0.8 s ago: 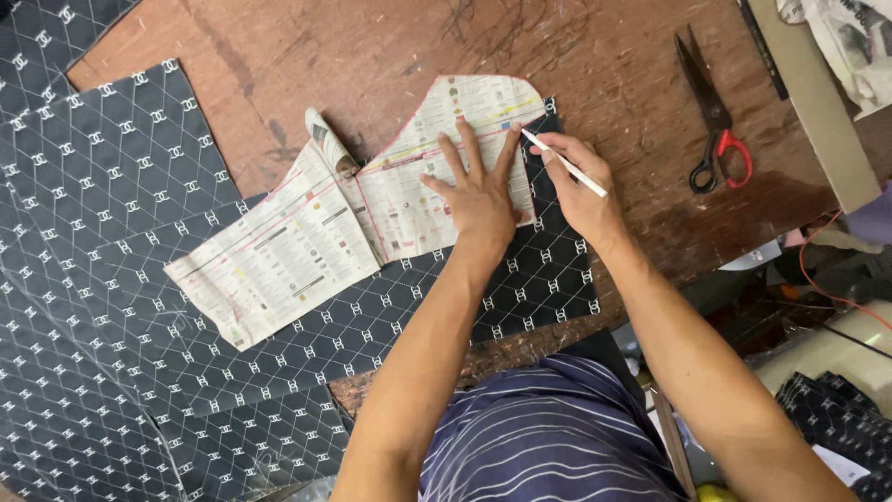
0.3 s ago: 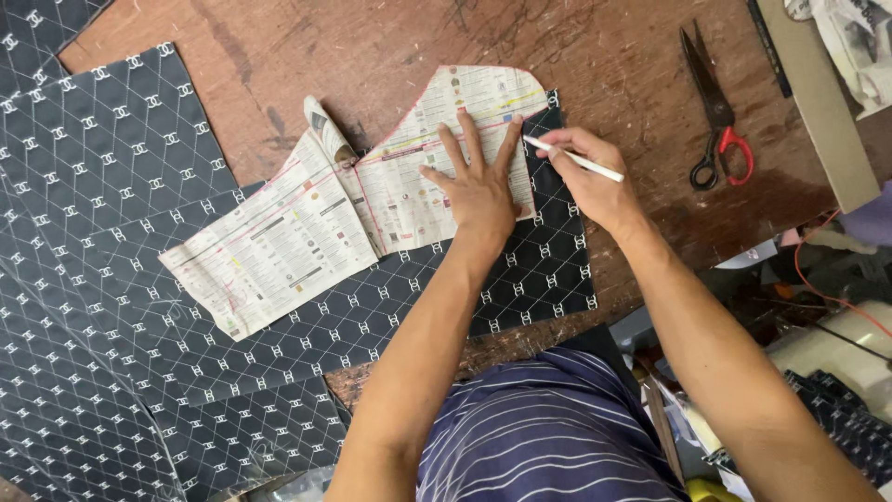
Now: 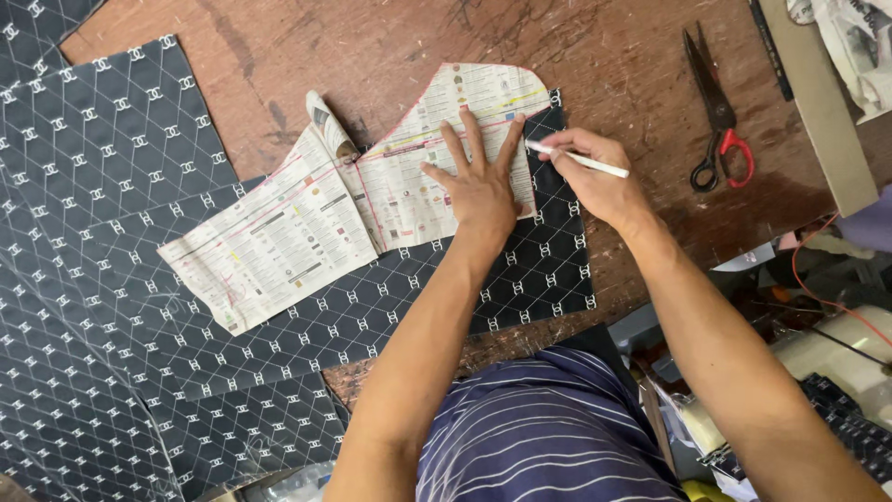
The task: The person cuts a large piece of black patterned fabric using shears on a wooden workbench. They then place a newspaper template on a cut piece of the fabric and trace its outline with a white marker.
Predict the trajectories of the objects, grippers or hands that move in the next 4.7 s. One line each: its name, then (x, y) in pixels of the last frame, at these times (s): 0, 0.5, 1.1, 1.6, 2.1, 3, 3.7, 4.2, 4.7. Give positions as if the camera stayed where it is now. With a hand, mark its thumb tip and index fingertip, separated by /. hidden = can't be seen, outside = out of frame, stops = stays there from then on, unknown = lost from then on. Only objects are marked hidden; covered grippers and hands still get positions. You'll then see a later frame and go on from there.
white marker: (577, 159) (575, 150) (582, 166) (583, 169) (588, 186) (591, 206) (590, 196) (589, 192) (586, 166)
right hand: (551, 151)/(540, 140) (552, 147)/(540, 134) (555, 160)/(541, 154) (559, 168)/(547, 160) (564, 189)/(551, 183) (567, 213)/(552, 207) (568, 204)/(554, 194) (566, 197)/(552, 187) (560, 173)/(548, 160)

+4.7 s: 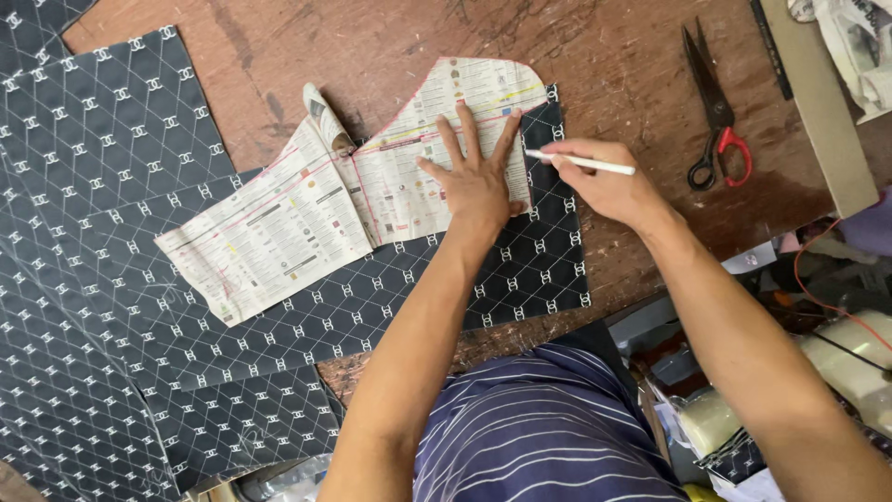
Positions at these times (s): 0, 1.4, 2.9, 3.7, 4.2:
white marker: (581, 162) (565, 148) (759, 50) (737, 49) (737, 49)
cut piece of black patterned fabric: (358, 296) (358, 296) (372, 261) (368, 255) (394, 262)
left hand: (524, 214)/(515, 110) (522, 214)/(516, 110) (499, 271)/(408, 245) (500, 305)/(479, 301) (524, 272)/(519, 262)
right hand: (556, 168)/(544, 155) (549, 131)/(546, 114) (780, 34)/(750, 19) (718, 136)/(719, 103) (750, 136)/(756, 81)

